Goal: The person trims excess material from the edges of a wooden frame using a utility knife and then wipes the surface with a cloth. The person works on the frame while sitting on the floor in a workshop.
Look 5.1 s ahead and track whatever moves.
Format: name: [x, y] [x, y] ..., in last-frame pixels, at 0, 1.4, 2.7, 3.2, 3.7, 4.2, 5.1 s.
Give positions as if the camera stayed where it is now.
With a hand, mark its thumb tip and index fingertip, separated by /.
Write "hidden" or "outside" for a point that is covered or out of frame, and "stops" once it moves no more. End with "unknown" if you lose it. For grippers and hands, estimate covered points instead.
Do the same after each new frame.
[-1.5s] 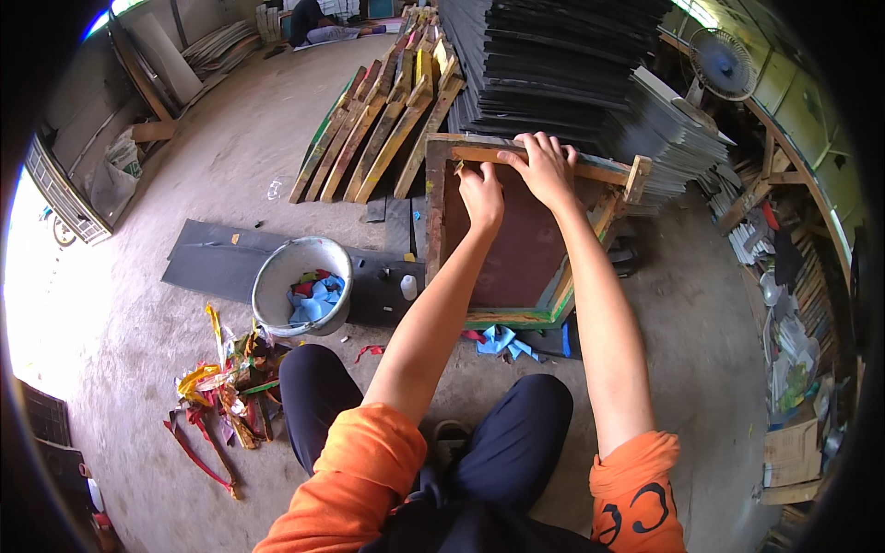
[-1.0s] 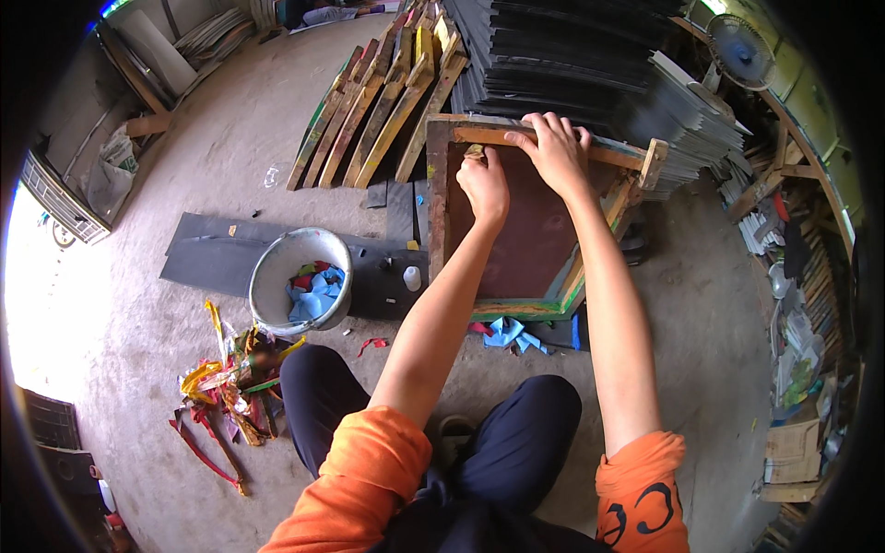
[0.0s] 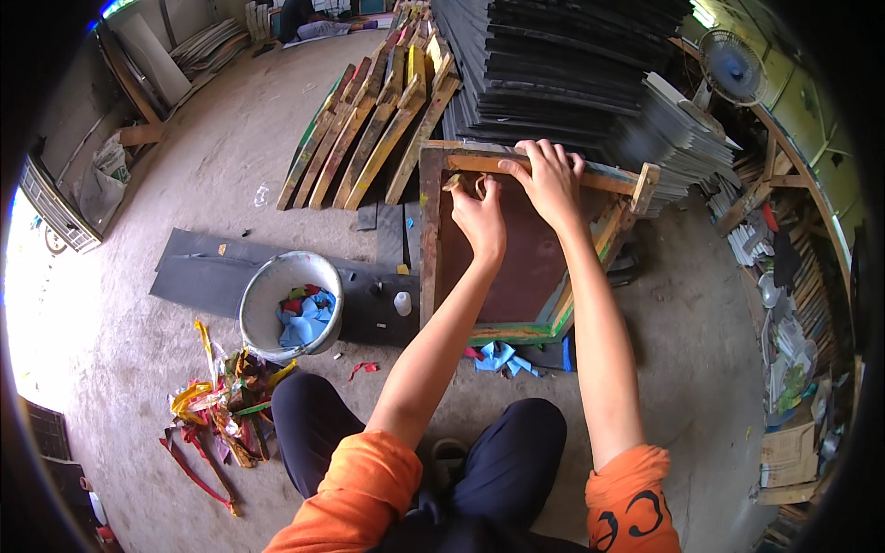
wooden screen frame with maroon mesh: [520, 249] [529, 252] [514, 228] [506, 221] stops
strip of brown paint-stained tape: [458, 182] [452, 185] [459, 161] [453, 158] [445, 151] [453, 154] [461, 154]
left hand: [488, 177]/[477, 178] [491, 175]/[478, 181] [486, 160]/[474, 164] [482, 158]/[476, 159] [476, 149]/[473, 153] [480, 155]/[470, 156] [486, 154]/[463, 157]
right hand: [503, 164]/[523, 147] [505, 168]/[526, 152] [510, 142]/[504, 137] [519, 149]/[508, 131] [482, 139]/[491, 130] [536, 164]/[530, 155] [496, 153]/[494, 150]

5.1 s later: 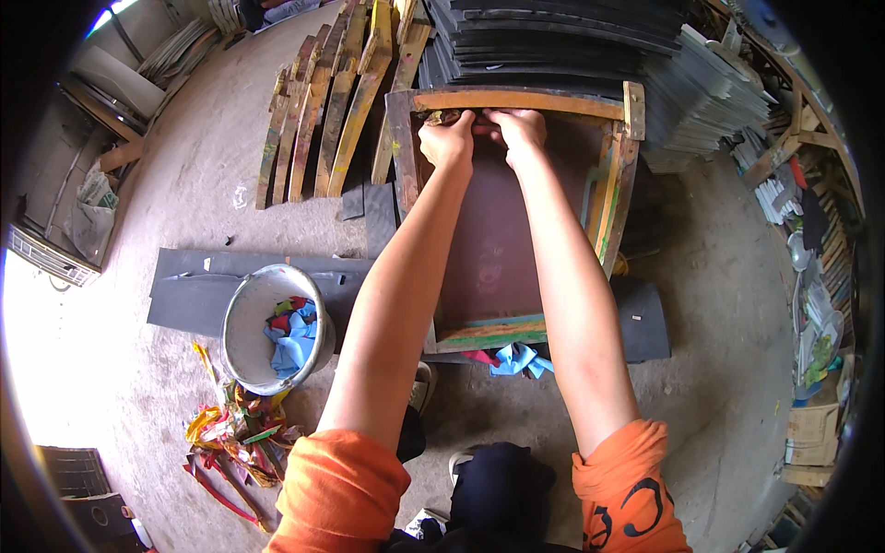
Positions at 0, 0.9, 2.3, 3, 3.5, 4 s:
right hand: [489, 111]/[486, 108] [490, 119]/[496, 123] [487, 116]/[493, 124] [494, 110]/[499, 123] [486, 117]/[488, 131] [486, 107]/[492, 124]

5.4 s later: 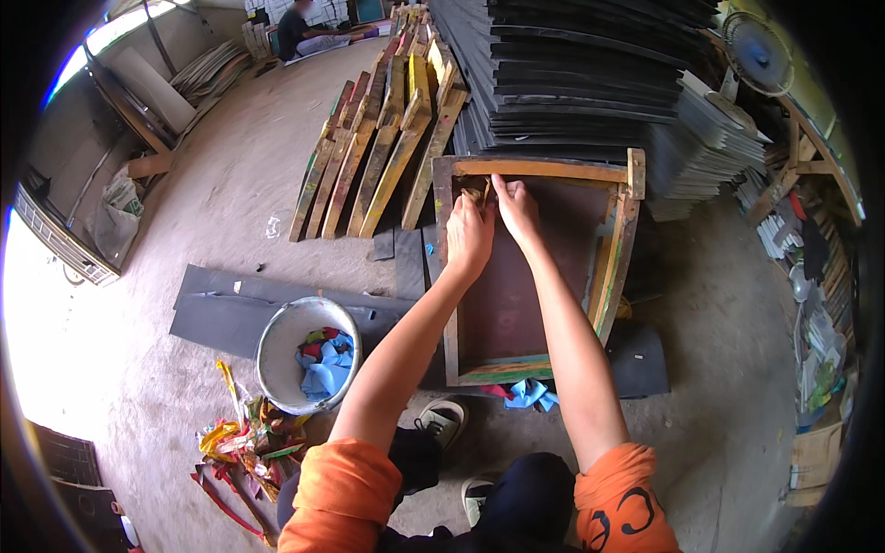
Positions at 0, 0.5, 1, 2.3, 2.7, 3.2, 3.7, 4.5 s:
wooden screen frame with maroon mesh: [531, 265] [531, 265] [531, 265] [558, 294] [558, 295] [552, 297] [554, 297] [563, 285]
strip of brown paint-stained tape: [478, 195] [450, 237] [456, 231] [485, 373] [478, 394] [490, 396] [486, 257] [494, 236]
left hand: [486, 205]/[476, 199] [423, 216]/[409, 201] [432, 163]/[426, 156] [531, 212]/[469, 201] [535, 219]/[470, 205] [535, 213]/[475, 202] [486, 180]/[483, 181] [478, 157]/[469, 168]
right hand: [492, 177]/[505, 189] [482, 180]/[505, 182] [485, 185]/[492, 188] [487, 240]/[488, 252] [486, 253]/[487, 270] [498, 263]/[510, 240] [483, 241]/[508, 229] [492, 231]/[493, 238]

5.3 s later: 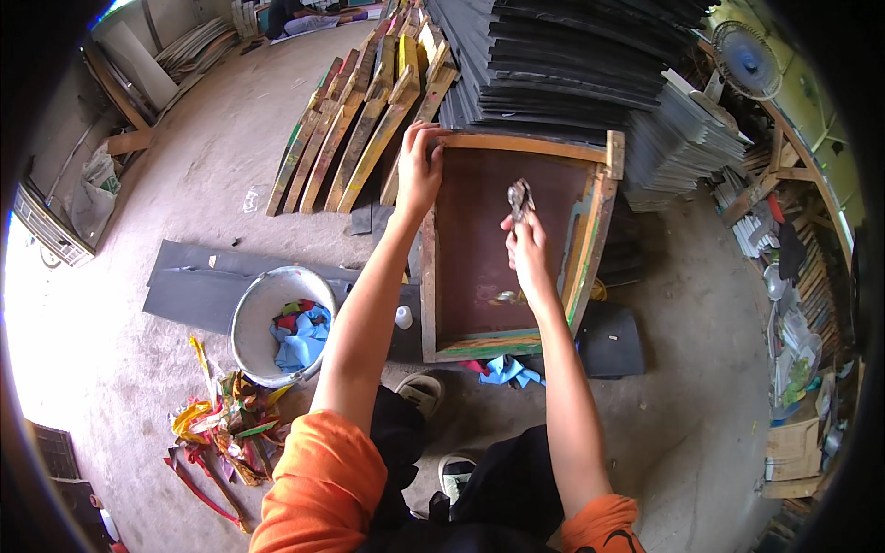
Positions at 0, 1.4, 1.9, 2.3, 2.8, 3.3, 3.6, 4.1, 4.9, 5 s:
strip of brown paint-stained tape: [520, 202] [221, 369] [209, 424] [215, 427] [213, 447] hidden hidden hidden hidden hidden
left hand: [444, 151]/[447, 134] [194, 329]/[200, 308] [208, 420]/[202, 417] [222, 432]/[216, 430] [257, 394]/[253, 387] [408, 239]/[392, 202] [436, 177]/[411, 133] [440, 163]/[422, 125] [416, 165]/[423, 158] [418, 164]/[421, 157]
right hand: [519, 220]/[505, 227] [293, 342]/[307, 248] [241, 398]/[232, 379] [238, 401]/[231, 394] [367, 331]/[362, 327] [551, 218]/[551, 206] [513, 151]/[519, 127] [506, 148]/[513, 129] [447, 167]/[450, 161] [444, 163]/[447, 159]

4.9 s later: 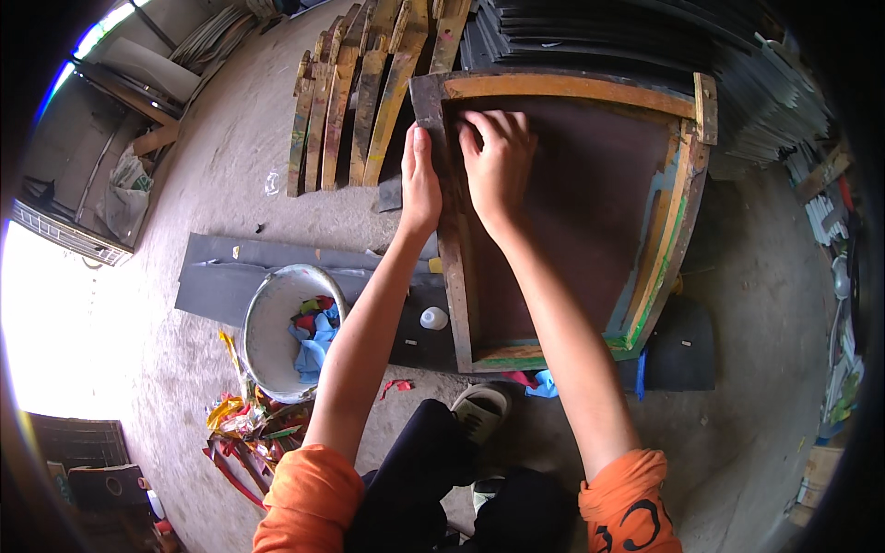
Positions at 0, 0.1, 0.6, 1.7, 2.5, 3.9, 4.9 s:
blue utility knife: [640, 373] [640, 373] [640, 373] [655, 341] [477, 167] [483, 164] [525, 123]
left hand: [416, 129]/[431, 118] [419, 128]/[429, 117] [419, 129]/[435, 112] [457, 252]/[440, 206] [418, 130]/[406, 105] [419, 131]/[411, 103] [427, 131]/[415, 97]
right hand: [465, 127]/[467, 118] [460, 122]/[464, 116] [469, 120]/[472, 116] [645, 358]/[659, 348] [473, 187]/[476, 157] [485, 187]/[464, 131] [519, 122]/[528, 113]

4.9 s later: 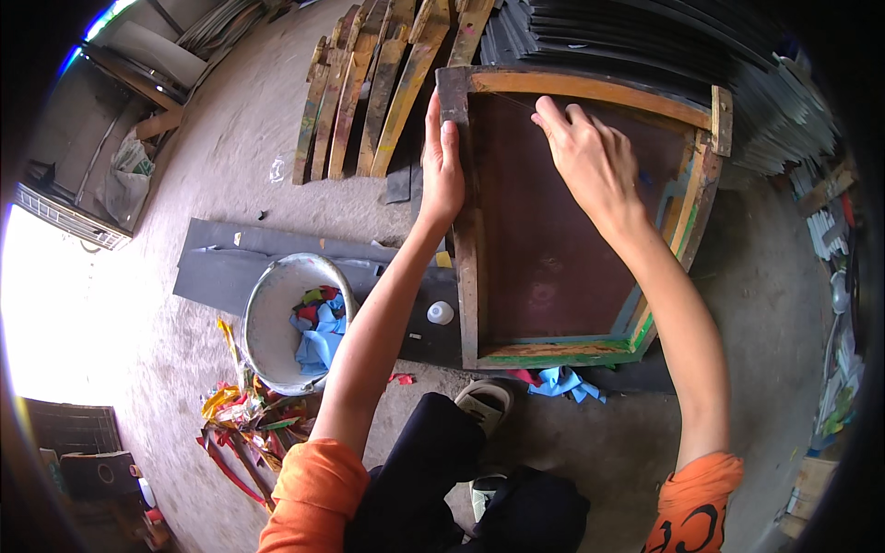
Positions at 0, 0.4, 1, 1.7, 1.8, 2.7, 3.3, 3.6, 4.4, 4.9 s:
blue utility knife: [550, 122] [545, 123] [553, 106] [562, 235] [564, 237] [550, 226] [560, 205] [530, 176] [478, 129] [476, 129]
right hand: [543, 121]/[552, 112] [539, 118]/[549, 113] [541, 101]/[549, 98] [581, 187]/[554, 188] [583, 188]/[555, 189] [570, 198]/[541, 175] [559, 195]/[554, 161] [522, 159]/[509, 146] [477, 149]/[490, 150] [472, 146]/[483, 158]

